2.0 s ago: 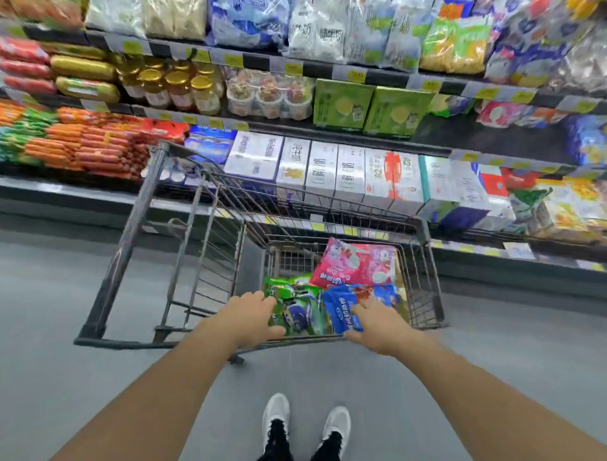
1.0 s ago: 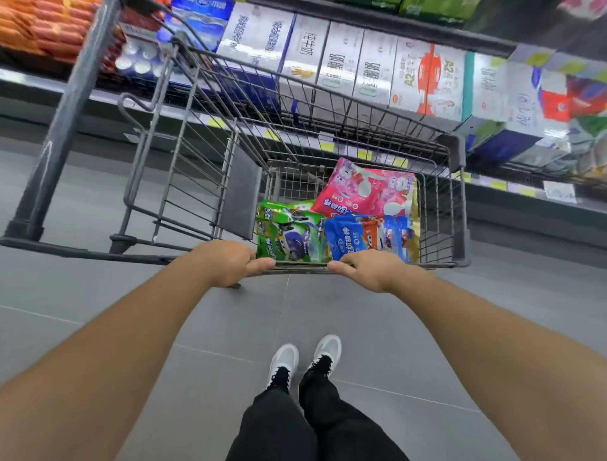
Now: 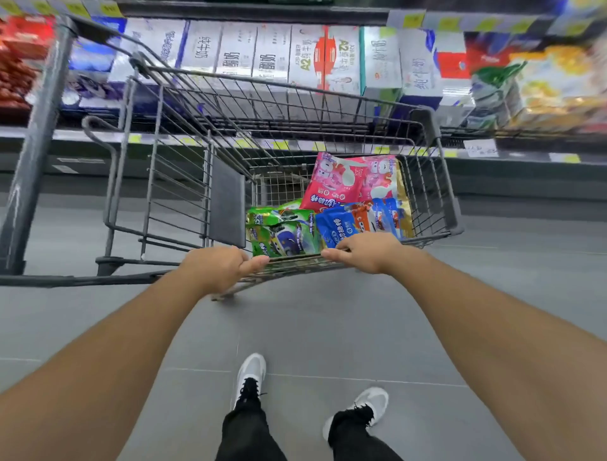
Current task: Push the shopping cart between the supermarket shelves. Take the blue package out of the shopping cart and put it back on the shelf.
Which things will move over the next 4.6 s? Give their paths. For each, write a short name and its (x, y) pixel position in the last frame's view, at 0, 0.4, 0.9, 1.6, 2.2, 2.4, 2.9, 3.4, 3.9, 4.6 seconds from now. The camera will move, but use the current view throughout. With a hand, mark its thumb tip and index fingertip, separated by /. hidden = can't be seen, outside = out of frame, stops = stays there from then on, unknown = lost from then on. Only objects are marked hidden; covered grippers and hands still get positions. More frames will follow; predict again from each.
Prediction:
metal shopping cart: (270, 176) (359, 172) (414, 165) (406, 178) (422, 167) stops
blue cheese stick pouch: (358, 223) (358, 223) (358, 223) (358, 223) (358, 223) (358, 223) (358, 223) (358, 223) (426, 259) (398, 169)
left hand: (267, 261)/(240, 278) (368, 255)/(330, 272) (444, 255)/(404, 271) (443, 256)/(394, 272) (486, 229)/(450, 219) (549, 189)/(507, 184) (604, 136)/(548, 133) (502, 172)/(470, 185) (448, 210)/(434, 228) (462, 230)/(458, 241)
right hand: (323, 251)/(334, 257) (420, 247)/(430, 258) (489, 246)/(478, 254) (497, 246)/(484, 257) (583, 230)/(573, 221) outside outside (568, 130)/(546, 127) (473, 202)/(473, 198) (505, 125)/(498, 114)

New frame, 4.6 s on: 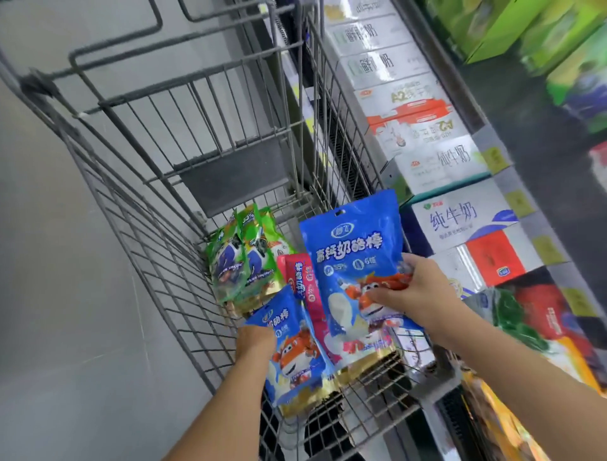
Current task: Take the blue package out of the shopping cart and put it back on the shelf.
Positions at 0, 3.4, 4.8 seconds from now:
blue cheese stick pouch: (358, 266) outside hidden
blue cheese stick pouch: (289, 344) (469, 207) outside
left hand: (267, 332)/(259, 337) (509, 246)/(505, 206) outside
right hand: (366, 295)/(364, 269) outside outside

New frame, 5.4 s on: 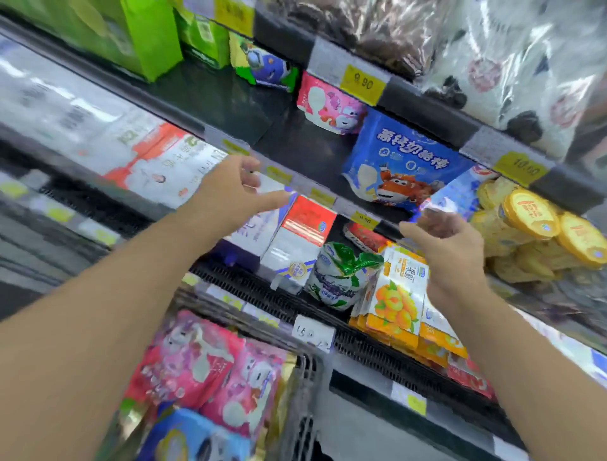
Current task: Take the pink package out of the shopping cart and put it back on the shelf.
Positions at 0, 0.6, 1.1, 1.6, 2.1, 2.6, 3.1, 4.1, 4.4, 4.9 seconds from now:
pink cheese stick pouch: (185, 359) (185, 359) (187, 369) (209, 375) (78, 248) (92, 228) (88, 237) (263, 145) (308, 174) (308, 98)
pink cheese stick pouch: (245, 388) (245, 388) (245, 388) (245, 388) (245, 388) (223, 377) (218, 372) outside (152, 179) (181, 154)
left hand: (290, 193)/(262, 167) (45, 386)/(34, 387) (113, 395)/(101, 401) (130, 409)/(121, 419) (216, 405)/(212, 423) (225, 393)/(201, 412) (229, 369)/(232, 373) (45, 255)/(20, 234) (179, 216)/(167, 197) (202, 187)/(191, 159)
right hand: (401, 223)/(422, 211) (141, 373)/(152, 345) (159, 372)/(144, 335) (182, 386)/(192, 347) (86, 276)/(79, 239) (103, 246)/(102, 213) (106, 254)/(106, 223) (265, 160)/(278, 129) (314, 188)/(322, 166) (316, 115)/(322, 108)

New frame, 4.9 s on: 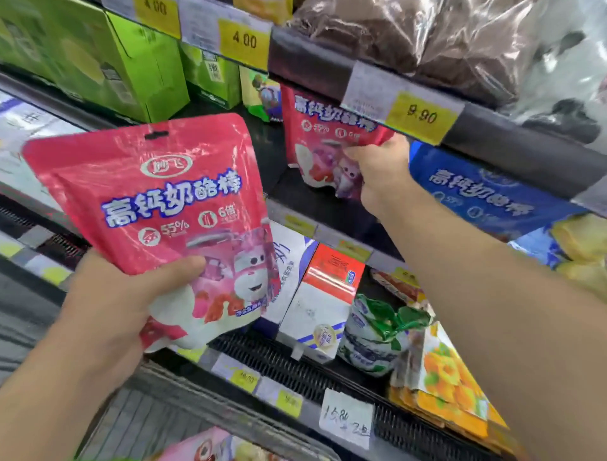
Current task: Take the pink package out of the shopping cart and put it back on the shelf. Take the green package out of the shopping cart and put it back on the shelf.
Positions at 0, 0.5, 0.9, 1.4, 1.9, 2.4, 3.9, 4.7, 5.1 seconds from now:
pink cheese stick pouch: (332, 138) (343, 139) (352, 144) hidden hidden hidden hidden hidden hidden
pink cheese stick pouch: (171, 233) (182, 212) (237, 178) (339, 145) (345, 146) (343, 159) stops
left hand: (202, 268)/(190, 228) (206, 246)/(194, 214) (253, 233)/(247, 181) (312, 179)/(304, 132) (311, 198)/(290, 154) (228, 206)/(203, 187) outside outside outside
right hand: (342, 156)/(348, 147) (362, 160)/(371, 148) (271, 207)/(295, 186) (325, 186)/(355, 160) (328, 202)/(356, 180) (292, 224)/(332, 207) outside outside/(213, 437) outside/(186, 442)

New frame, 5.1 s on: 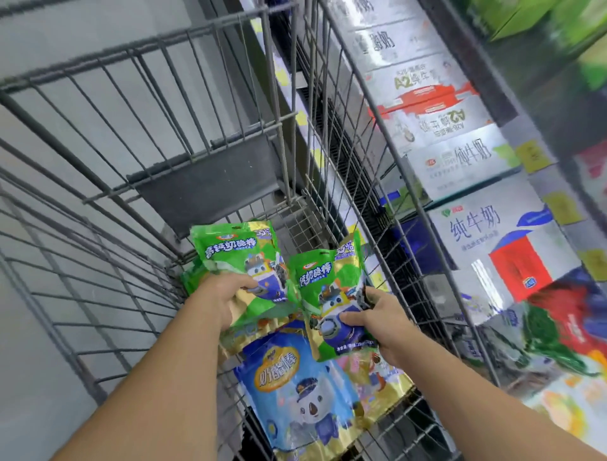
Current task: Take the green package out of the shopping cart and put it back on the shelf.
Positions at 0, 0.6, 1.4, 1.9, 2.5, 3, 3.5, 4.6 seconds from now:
pink cheese stick pouch: (594, 176) (594, 176) (594, 176) (594, 176) (594, 176) (594, 176) (594, 176) outside
green cheese stick pouch: (332, 299) (525, 172) (599, 45) outside outside hidden hidden hidden
green cheese stick pouch: (242, 271) (301, 86) (474, 45) (478, 39) (537, 51) outside outside (582, 50)
left hand: (257, 289)/(256, 286) (295, 155)/(284, 93) (463, 91)/(459, 51) (467, 88)/(470, 49) (511, 100)/(516, 63) (586, 60)/outside (543, 103)/(538, 37) outside
right hand: (336, 316)/(350, 289) (477, 232)/(497, 203) (585, 77)/outside (585, 130)/(601, 131) (542, 86)/(546, 84) (600, 79)/outside (545, 104)/(590, 92) outside

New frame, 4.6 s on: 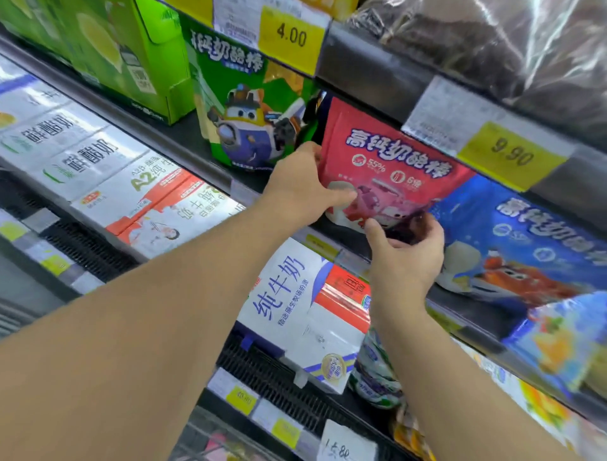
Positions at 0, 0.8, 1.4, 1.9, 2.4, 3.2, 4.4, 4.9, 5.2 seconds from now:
blue cheese stick pouch: (517, 247) (517, 247) (517, 247) (517, 247) (517, 247) (499, 241) (464, 245) stops
pink cheese stick pouch: (384, 176) (379, 175) (398, 184) (377, 168) (384, 175) stops
left hand: (355, 195)/(328, 161) (342, 196)/(313, 169) (340, 176)/(349, 175) (337, 180)/(325, 171) (339, 195)/(317, 172) (470, 257)/(439, 220) (235, 150)/(180, 105) (239, 146)/(195, 95) (215, 151)/(189, 138)
right hand: (371, 217)/(418, 209) (396, 237)/(431, 235) (424, 268)/(464, 259) (367, 202)/(390, 202) (372, 211)/(399, 211) (493, 270)/(540, 271) (257, 150)/(296, 133) (262, 149)/(273, 150) (269, 180)/(291, 173)

